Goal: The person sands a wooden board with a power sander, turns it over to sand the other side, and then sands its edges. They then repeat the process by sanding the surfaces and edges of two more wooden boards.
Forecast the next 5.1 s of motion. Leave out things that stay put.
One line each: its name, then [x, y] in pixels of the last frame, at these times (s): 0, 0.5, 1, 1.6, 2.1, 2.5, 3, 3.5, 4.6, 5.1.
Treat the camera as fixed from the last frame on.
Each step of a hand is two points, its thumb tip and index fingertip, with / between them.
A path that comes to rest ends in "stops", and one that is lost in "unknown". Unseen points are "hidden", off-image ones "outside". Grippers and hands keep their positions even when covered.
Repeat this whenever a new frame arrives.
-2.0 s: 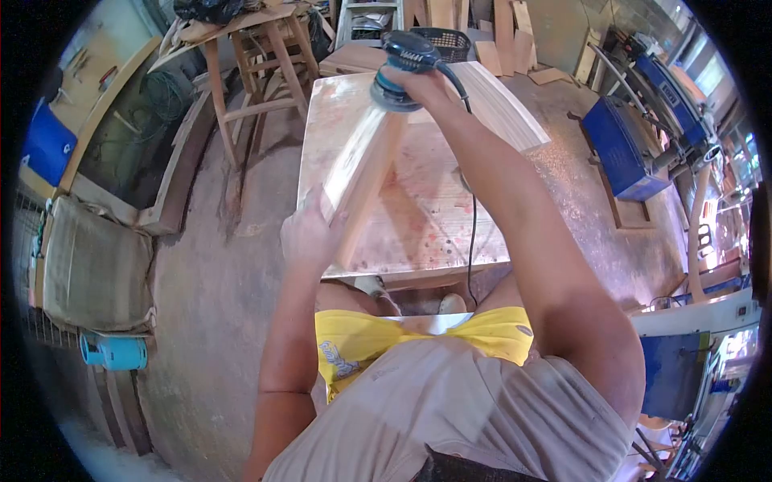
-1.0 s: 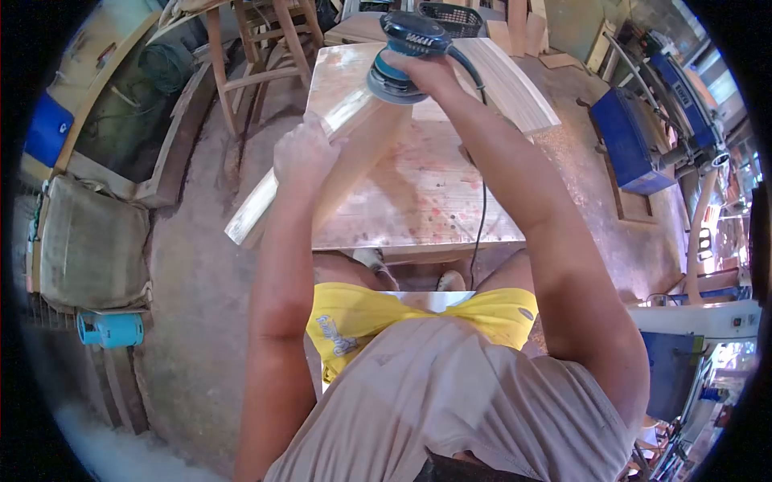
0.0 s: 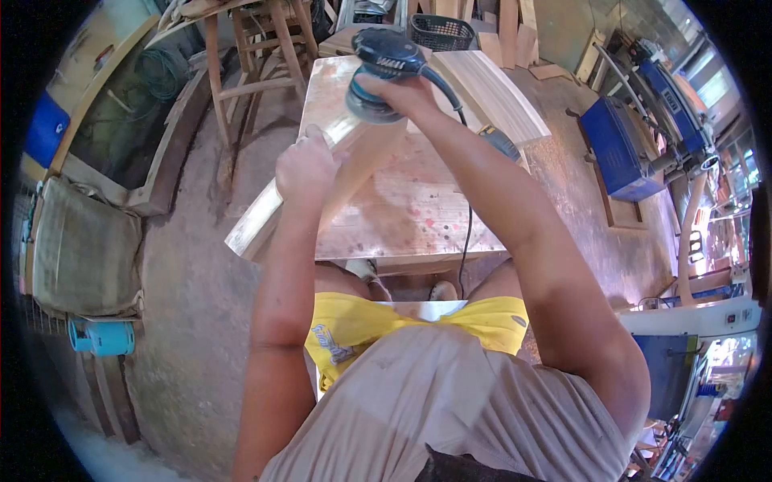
teal and black orbital sander: [384, 74] [371, 76] [390, 68] [377, 78] [416, 64] [405, 63] [380, 76] [413, 56] [426, 53] [428, 46]
pale curved wooden board: [329, 170] [331, 168] [333, 169] [330, 167] [331, 170] [332, 167] [334, 166] [338, 158] stops
left hand: [344, 156]/[314, 144] [342, 154]/[312, 140] [342, 156]/[313, 142] [342, 157]/[314, 138] [341, 160]/[316, 144] [343, 157]/[317, 140] [342, 157]/[315, 137] [342, 160]/[314, 129] [360, 167]/[317, 126] [356, 168]/[319, 134]
right hand: [360, 84]/[371, 73] [347, 91]/[364, 74] [366, 76]/[377, 68] [353, 93]/[365, 75] [392, 67]/[404, 58] [384, 67]/[394, 57] [356, 84]/[366, 73] [393, 55]/[401, 51] [403, 52]/[414, 44] [407, 48]/[418, 43]

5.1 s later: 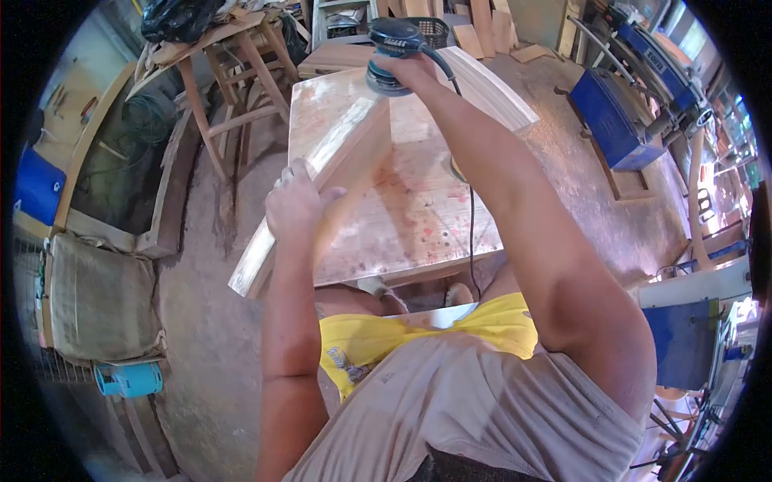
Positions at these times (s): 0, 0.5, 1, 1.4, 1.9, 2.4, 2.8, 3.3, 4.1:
teal and black orbital sander: [393, 55] [399, 60] [400, 67] [395, 64] [397, 58] [390, 60] [393, 56] [385, 59] [342, 93]
left hand: [340, 194]/[298, 167] [338, 194]/[301, 177] [335, 192]/[298, 176] [338, 193]/[298, 173] [337, 192]/[298, 174] [339, 193]/[301, 171] [339, 192]/[298, 168] [338, 193]/[299, 170] [338, 188]/[285, 155]
right hand: [372, 62]/[384, 53] [377, 70]/[388, 57] [376, 81]/[391, 67] [375, 76]/[389, 64] [375, 62]/[390, 54] [369, 63]/[382, 56] [371, 63]/[386, 50] [367, 66]/[380, 54] [318, 104]/[326, 91]

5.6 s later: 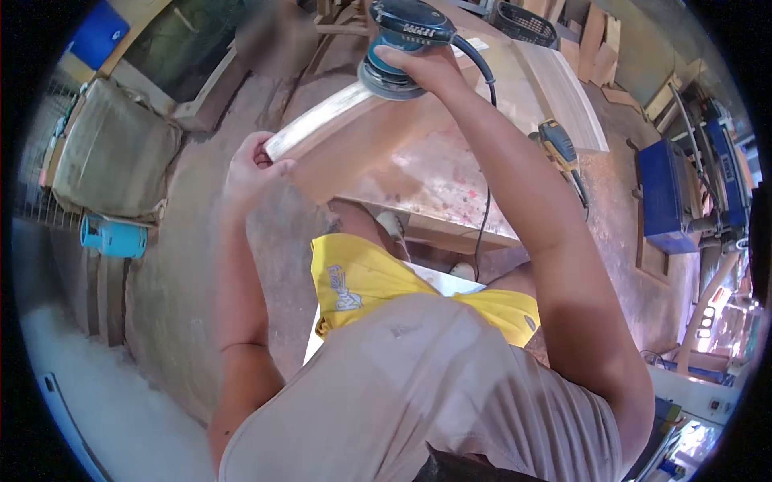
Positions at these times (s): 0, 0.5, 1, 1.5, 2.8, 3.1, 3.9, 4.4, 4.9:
teal and black orbital sander: [403, 46] [412, 43] [369, 58] [358, 66] [370, 63] [400, 53] [381, 59] [402, 53] [397, 54]
pale curved wooden board: [368, 124] [390, 113] [412, 97] [427, 95] [416, 97] stops
left hand: [298, 169]/[283, 147] [331, 136]/[306, 127] [357, 116]/[336, 102] [367, 119]/[345, 103] [365, 119]/[342, 109] stops
right hand: [378, 57]/[392, 41] [383, 54]/[402, 36] [340, 76]/[359, 52] [331, 83]/[346, 61] [341, 86]/[367, 65] [360, 75]/[381, 50] [353, 81]/[377, 59] [369, 71]/[390, 48] [364, 72]/[390, 47]

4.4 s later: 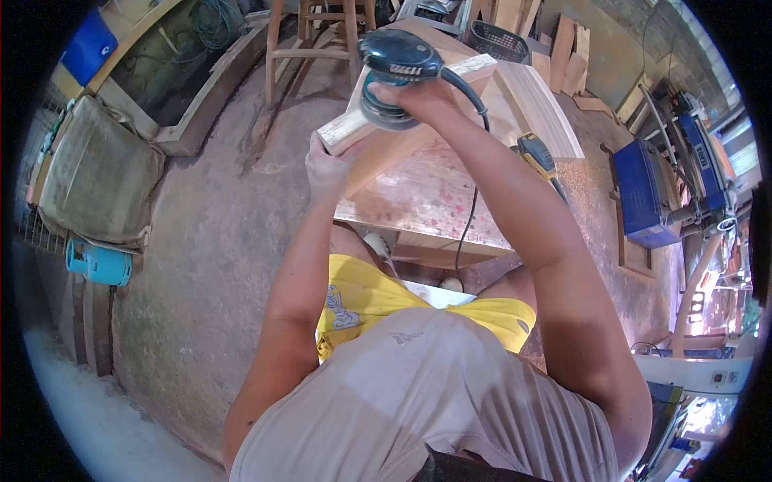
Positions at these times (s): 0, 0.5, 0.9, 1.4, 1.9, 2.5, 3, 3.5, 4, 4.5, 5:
teal and black orbital sander: [396, 77] [391, 78] [382, 75] [323, 100] [424, 62] [333, 97] [425, 65] [410, 66] [402, 68] [347, 95] [447, 57]
right hand: [367, 94]/[383, 72] [362, 95]/[383, 71] [357, 86]/[371, 70] [295, 119]/[310, 95] [398, 65]/[413, 56] [306, 118]/[323, 91] [398, 72]/[409, 60] [383, 75]/[395, 61] [376, 85]/[391, 66] [321, 110]/[337, 89] [422, 56]/[432, 49]

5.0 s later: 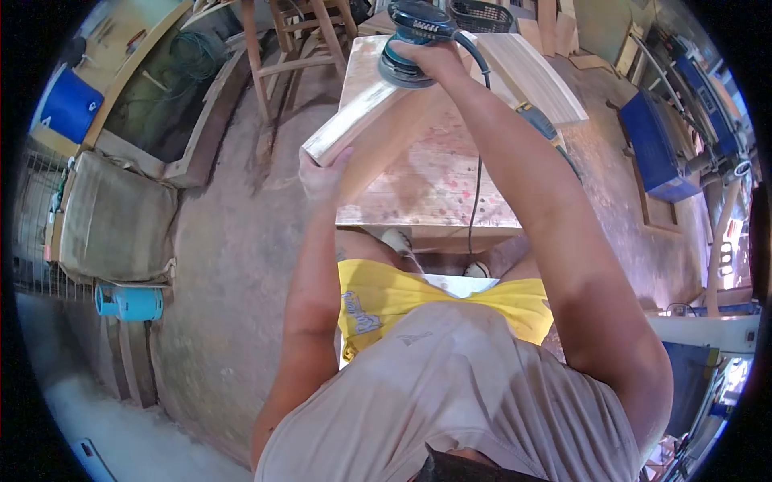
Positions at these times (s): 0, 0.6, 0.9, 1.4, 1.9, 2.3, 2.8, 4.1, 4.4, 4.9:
teal and black orbital sander: [415, 43] [300, 117] [377, 59] [434, 37] [424, 40] [379, 52] [461, 17] [456, 25] [454, 25] [463, 21]
pale curved wooden board: [388, 113] [389, 106] [391, 110] [390, 108] [393, 107] [414, 95] stops
left hand: [349, 147]/[319, 139] [350, 147]/[315, 133] [350, 148]/[322, 138] [350, 150]/[320, 139] [350, 150]/[322, 141] [344, 116]/[321, 107] [412, 93]/[381, 84] stops
right hand: [389, 49]/[400, 39] [282, 144]/[293, 112] [354, 73]/[363, 56] [411, 43]/[420, 33] [403, 47]/[409, 40] [362, 70]/[367, 53] [439, 19]/[447, 14] [440, 26]/[449, 20] [440, 28]/[448, 21] [444, 24]/[452, 20]

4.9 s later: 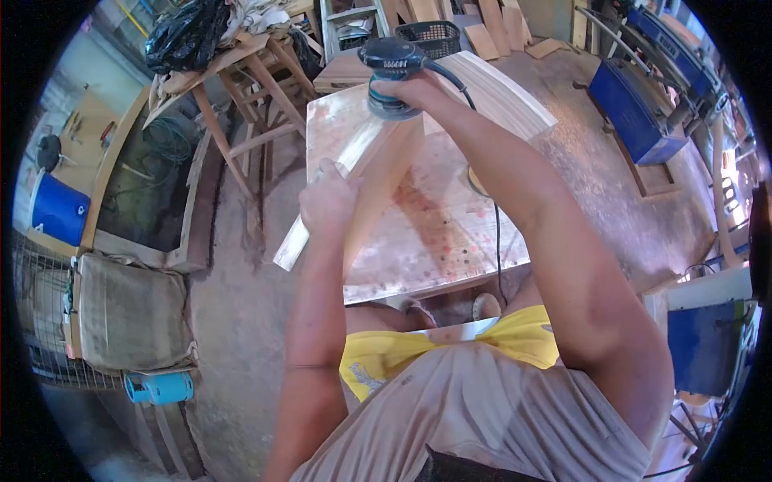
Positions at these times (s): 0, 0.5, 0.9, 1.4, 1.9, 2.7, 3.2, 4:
teal and black orbital sander: [393, 76] [387, 78] [388, 76] [377, 90] [384, 84] [369, 102] [374, 94] [357, 113]
left hand: [356, 181]/[329, 174] [357, 181]/[330, 175] [357, 181]/[328, 175] [360, 181]/[327, 175] [358, 181]/[330, 175] [358, 182]/[328, 174] [358, 185]/[328, 173] [368, 180]/[304, 144]
right hand: [373, 88]/[383, 77] [368, 92]/[378, 77] [368, 89]/[379, 76] [361, 106]/[368, 86] [363, 105]/[373, 89] [352, 124]/[363, 97] [353, 108]/[365, 93] [339, 131]/[346, 113]

